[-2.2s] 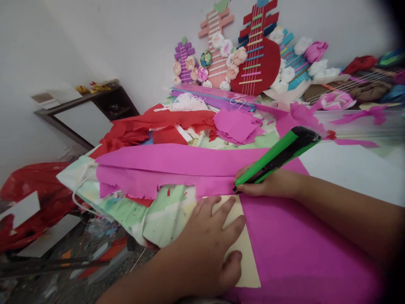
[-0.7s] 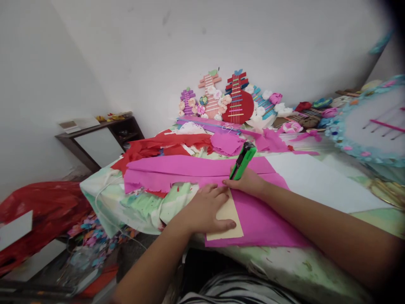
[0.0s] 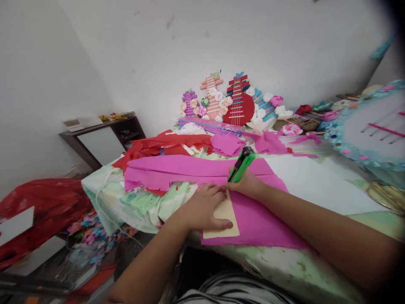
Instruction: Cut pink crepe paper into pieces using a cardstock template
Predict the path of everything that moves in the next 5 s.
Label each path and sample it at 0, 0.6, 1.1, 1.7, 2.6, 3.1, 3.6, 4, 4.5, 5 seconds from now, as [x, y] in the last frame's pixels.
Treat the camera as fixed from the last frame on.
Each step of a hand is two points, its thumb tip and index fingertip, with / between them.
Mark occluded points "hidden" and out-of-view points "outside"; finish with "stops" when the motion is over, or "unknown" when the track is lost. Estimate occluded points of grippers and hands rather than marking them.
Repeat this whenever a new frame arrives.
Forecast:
green and black utility knife: [241, 165] [245, 164] [244, 165] [244, 163] [246, 163] [245, 165] [250, 166] [247, 167] [245, 166] [249, 168]
right hand: [222, 186]/[233, 182] [223, 186]/[235, 182] [223, 187]/[234, 184] [223, 184]/[235, 183] [224, 186]/[234, 187] stops

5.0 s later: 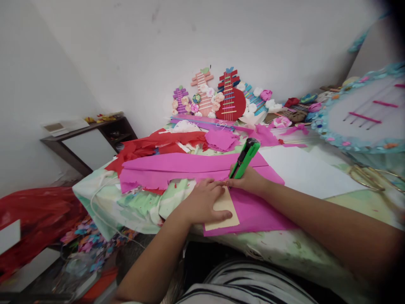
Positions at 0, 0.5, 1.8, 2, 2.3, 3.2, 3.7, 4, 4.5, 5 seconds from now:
green and black utility knife: [244, 160] [240, 160] [240, 160] [242, 160] [241, 151] [247, 162] [244, 162] [244, 164] stops
pale yellow cardstock template: [223, 206] [223, 206] [222, 207] [222, 206] [207, 205] [188, 229] [183, 201] stops
left hand: [231, 217]/[225, 195] [231, 216]/[227, 191] [230, 216]/[227, 189] [230, 216]/[227, 191] [210, 216]/[209, 200] [214, 214]/[211, 188] unknown
right hand: [224, 183]/[232, 180] [224, 187]/[235, 183] [225, 188]/[234, 184] [225, 187]/[234, 183] [226, 176]/[234, 176] [226, 185]/[237, 190] [224, 184]/[236, 187] [225, 186]/[235, 189] [225, 188]/[235, 191] [225, 190]/[235, 193]

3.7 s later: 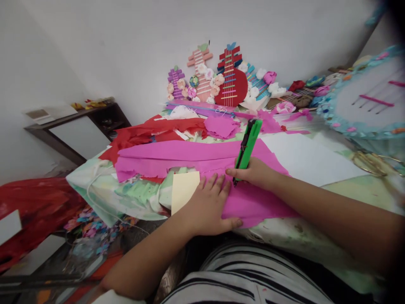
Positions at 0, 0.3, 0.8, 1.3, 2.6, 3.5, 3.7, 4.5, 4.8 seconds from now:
green and black utility knife: [247, 149] [247, 151] [247, 153] [247, 154] [247, 155] [245, 157] [245, 157] [248, 158] [248, 161]
right hand: [226, 172]/[238, 175] [227, 174]/[236, 177] [227, 176]/[236, 179] [227, 177]/[237, 180] [229, 181]/[236, 182] [229, 184]/[238, 185] [229, 183]/[239, 184] [231, 188]/[240, 186] [230, 189]/[242, 188]

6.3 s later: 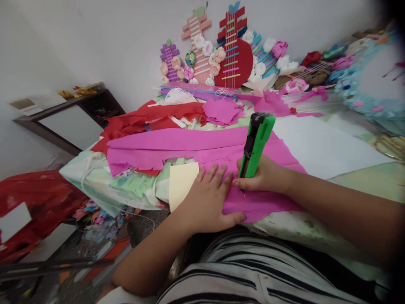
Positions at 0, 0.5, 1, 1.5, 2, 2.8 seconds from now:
green and black utility knife: [255, 149] [258, 149] [257, 151] [259, 150] [262, 155] [285, 124]
right hand: [233, 183]/[246, 181] [241, 192]/[246, 183] [237, 192]/[249, 185] [235, 186]/[248, 181] [241, 198]/[252, 188] [240, 157]/[249, 159]

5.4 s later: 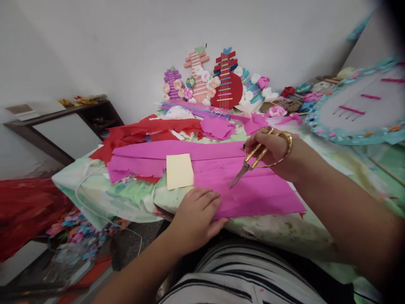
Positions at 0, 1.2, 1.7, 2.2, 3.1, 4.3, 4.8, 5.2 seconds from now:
gold-handled scissors: [257, 157] [240, 174] [237, 178] [237, 180] hidden [240, 177] [237, 162] [234, 148]
large pink crepe paper sheet: [217, 169] [217, 169] [217, 169] [217, 169] [218, 167] [215, 157] [217, 160] [213, 159]
left hand: [224, 217]/[222, 201] [221, 215]/[224, 212] [221, 218]/[224, 214] [223, 219]/[226, 215] [210, 181]/[211, 182] [209, 140]/[208, 137] [209, 153]/[204, 159] [209, 142]/[205, 145]
right hand: [253, 133]/[248, 144] [239, 135]/[232, 157] [227, 147]/[228, 162] [224, 148]/[228, 166] unknown

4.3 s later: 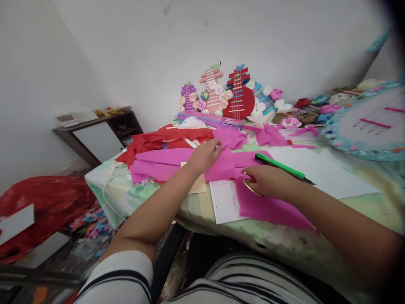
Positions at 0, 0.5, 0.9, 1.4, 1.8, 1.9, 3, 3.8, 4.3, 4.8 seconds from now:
gold-handled scissors: [252, 187] [249, 172] [247, 158] [241, 157] [239, 156] [239, 156] [264, 185] [273, 175] [259, 198] [268, 191]
left hand: [222, 150]/[221, 147] [221, 162]/[217, 167] [222, 151]/[218, 154] [222, 152]/[219, 154] [222, 153]/[219, 156] [222, 152]/[218, 156] [217, 157]/[214, 163] [215, 136]/[213, 141] [217, 137]/[216, 142] [216, 140]/[215, 145]

